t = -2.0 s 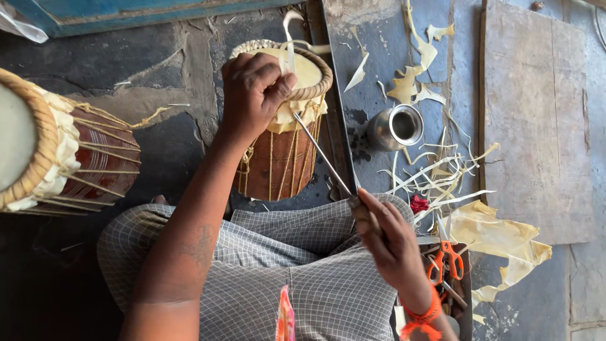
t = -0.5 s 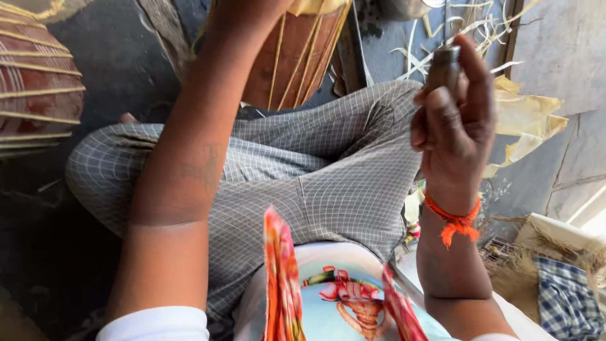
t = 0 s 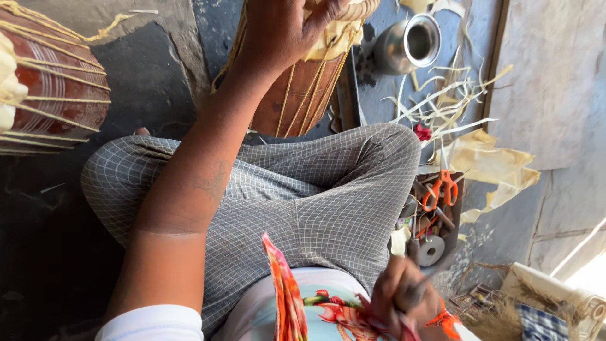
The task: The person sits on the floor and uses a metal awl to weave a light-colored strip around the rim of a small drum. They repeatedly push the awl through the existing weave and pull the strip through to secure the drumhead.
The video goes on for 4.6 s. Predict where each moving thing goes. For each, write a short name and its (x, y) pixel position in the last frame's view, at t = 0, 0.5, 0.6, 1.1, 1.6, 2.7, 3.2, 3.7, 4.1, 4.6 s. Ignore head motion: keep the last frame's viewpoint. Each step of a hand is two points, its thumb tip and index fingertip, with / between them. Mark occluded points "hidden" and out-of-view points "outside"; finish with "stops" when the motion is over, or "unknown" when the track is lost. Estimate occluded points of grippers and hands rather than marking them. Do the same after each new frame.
small wooden drum with braided rim: hidden hidden (319, 68) (319, 26) outside outside outside outside outside outside
metal awl with wooden handle: (424, 281) (395, 198) (396, 189) outside outside outside outside outside (484, 34) (463, 49)
light-colored hide strip: hidden hidden outside outside outside (360, 9) (363, 10) outside outside outside
right hand: (400, 278)/(397, 246) (424, 245)/(414, 215) (425, 226)/(424, 200) outside outside outside outside (581, 30)/outside (548, 76)/(514, 26) (517, 80)/(492, 31)

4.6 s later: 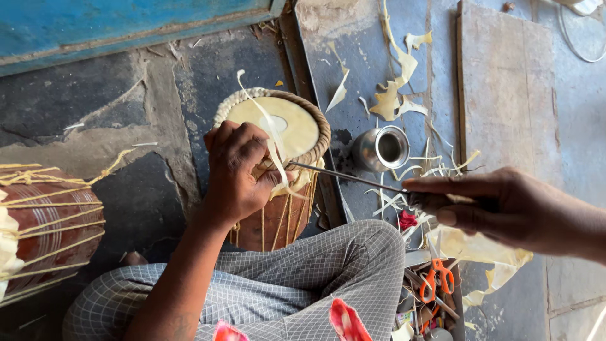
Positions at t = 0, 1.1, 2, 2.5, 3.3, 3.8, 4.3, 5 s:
small wooden drum with braided rim: (273, 166) (254, 170) (255, 179) (279, 190) (285, 215) (288, 210) (288, 212) (281, 207)
metal awl with wooden handle: (393, 189) (310, 186) (300, 219) (294, 252) stops
light-colored hide strip: (275, 152) (244, 95) (249, 104) (310, 198) (310, 220) (311, 226) (314, 219) (308, 219)
left hand: (296, 175)/(276, 152) (258, 127)/(246, 132) (256, 130)/(245, 128) (306, 191)/(302, 188) (301, 234)/(294, 237) (308, 243)/(299, 237) (305, 240)/(293, 239) (311, 242)/(300, 240)
right hand: (437, 220)/(410, 179) (321, 214)/(318, 191) (306, 257)/(283, 202) (328, 222)/(315, 211) (327, 243)/(327, 230) (328, 240)/(344, 211) (334, 235)/(339, 214) (317, 227)/(324, 225)

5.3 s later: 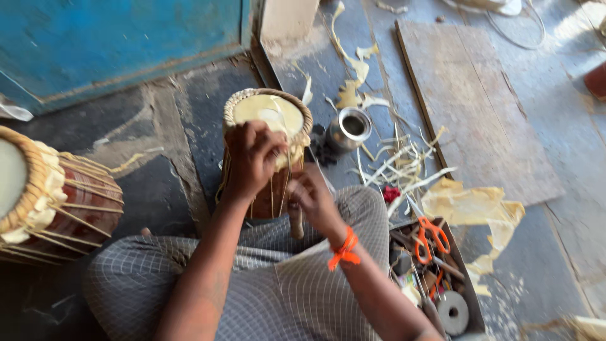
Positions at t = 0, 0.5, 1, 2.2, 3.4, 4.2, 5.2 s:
small wooden drum with braided rim: (267, 152) (263, 143) (279, 143) (277, 153) (273, 154) (271, 137) (267, 124)
metal awl with wooden handle: (295, 210) (316, 258) (343, 317) (353, 285) (317, 116) (311, 97) (283, 73)
light-colored hide strip: (283, 131) (251, 90) (287, 144) (289, 198) (270, 120) stops
left hand: (288, 148)/(281, 141) (258, 97)/(254, 98) (301, 165)/(297, 151) (296, 192)/(285, 183) (299, 199)/(286, 184) (294, 174)/(283, 162) (293, 154)/(279, 149)
right hand: (292, 182)/(293, 170) (302, 313)/(299, 300) (295, 173)/(305, 173) (380, 296)/(365, 279) (404, 66)/(371, 83) (375, 6)/(353, 16) (360, 27)/(343, 28)

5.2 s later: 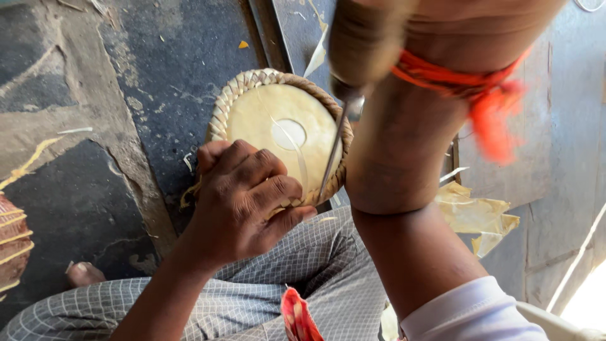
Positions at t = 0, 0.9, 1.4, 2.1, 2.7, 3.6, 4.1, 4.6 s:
small wooden drum with braided rim: (276, 147) (273, 153) (265, 146) (263, 145) (264, 134) (271, 141) (266, 141) (265, 154)
metal awl with wooden handle: (348, 99) (418, 105) (404, 79) (389, 76) (406, 113) (440, 134) (442, 161) (465, 223)
left hand: (318, 216)/(295, 199) (309, 214)/(287, 199) (308, 215)/(286, 194) (306, 209)/(284, 194) (309, 198)/(285, 183) (315, 210)/(294, 194) (311, 206)/(289, 190) (311, 230)/(303, 202)
right hand: (576, 51)/(517, 27) outside outside outside outside outside outside outside

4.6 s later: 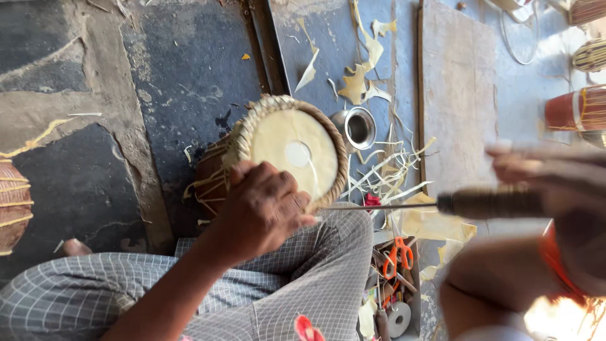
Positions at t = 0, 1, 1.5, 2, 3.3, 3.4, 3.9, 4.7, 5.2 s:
small wooden drum with braided rim: (277, 159) (284, 158) (280, 168) (267, 170) (297, 212) (296, 209) (303, 212) (302, 208) (302, 204)
metal awl with wooden handle: (440, 204) (399, 246) (385, 249) (343, 233) (288, 266) stops
light-colored hide strip: (313, 172) (313, 172) (313, 172) (313, 172) (332, 284) (347, 303) (336, 281) (322, 262) (327, 249)
left hand: (315, 226)/(309, 202) (313, 214)/(302, 197) (312, 209)/(296, 191) (302, 198)/(282, 179) (315, 250)/(313, 244) (312, 245)/(308, 241) (313, 246)/(314, 242) (321, 250)/(305, 227) (314, 239)/(302, 229)
right hand: (548, 194)/(554, 111) (428, 294)/(412, 246) (414, 279)/(397, 243) (367, 271)/(361, 238) (318, 245)/(305, 249) (327, 268)/(313, 266) (324, 269)/(311, 270) (326, 253)/(328, 248) (327, 234)/(348, 211)

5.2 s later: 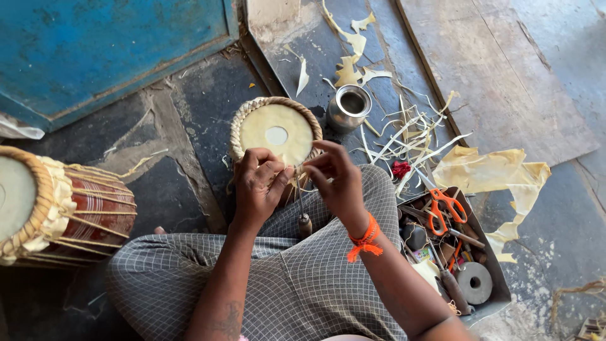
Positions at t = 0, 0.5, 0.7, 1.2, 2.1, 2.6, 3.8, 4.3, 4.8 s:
small wooden drum with braided rim: (275, 147) (271, 147) (270, 146) (271, 143) (279, 145) (286, 140) (285, 132) (282, 139) (291, 142)
metal awl with wooden handle: (304, 214) (304, 214) (304, 214) (304, 214) (304, 214) (304, 214) (304, 214) (341, 304) (449, 189)
light-colored hide strip: (292, 167) (290, 169) (286, 169) (292, 168) (309, 176) (311, 167) (303, 196) (305, 200) (305, 200)
left hand: (293, 171)/(284, 167) (290, 168)/(284, 165) (295, 170)/(290, 165) (298, 174)/(293, 167) (305, 179)/(288, 157) (310, 176)/(307, 162) (300, 173)/(299, 158) (300, 173)/(290, 148) (299, 180)/(281, 136)
right hand: (307, 169)/(314, 145) (308, 171)/(308, 159) (299, 171)/(303, 153) (311, 171)/(318, 158) (324, 198)/(321, 191) (309, 176)/(312, 181) (301, 201)/(306, 200) (347, 312)/(333, 295) (356, 172)/(360, 181)

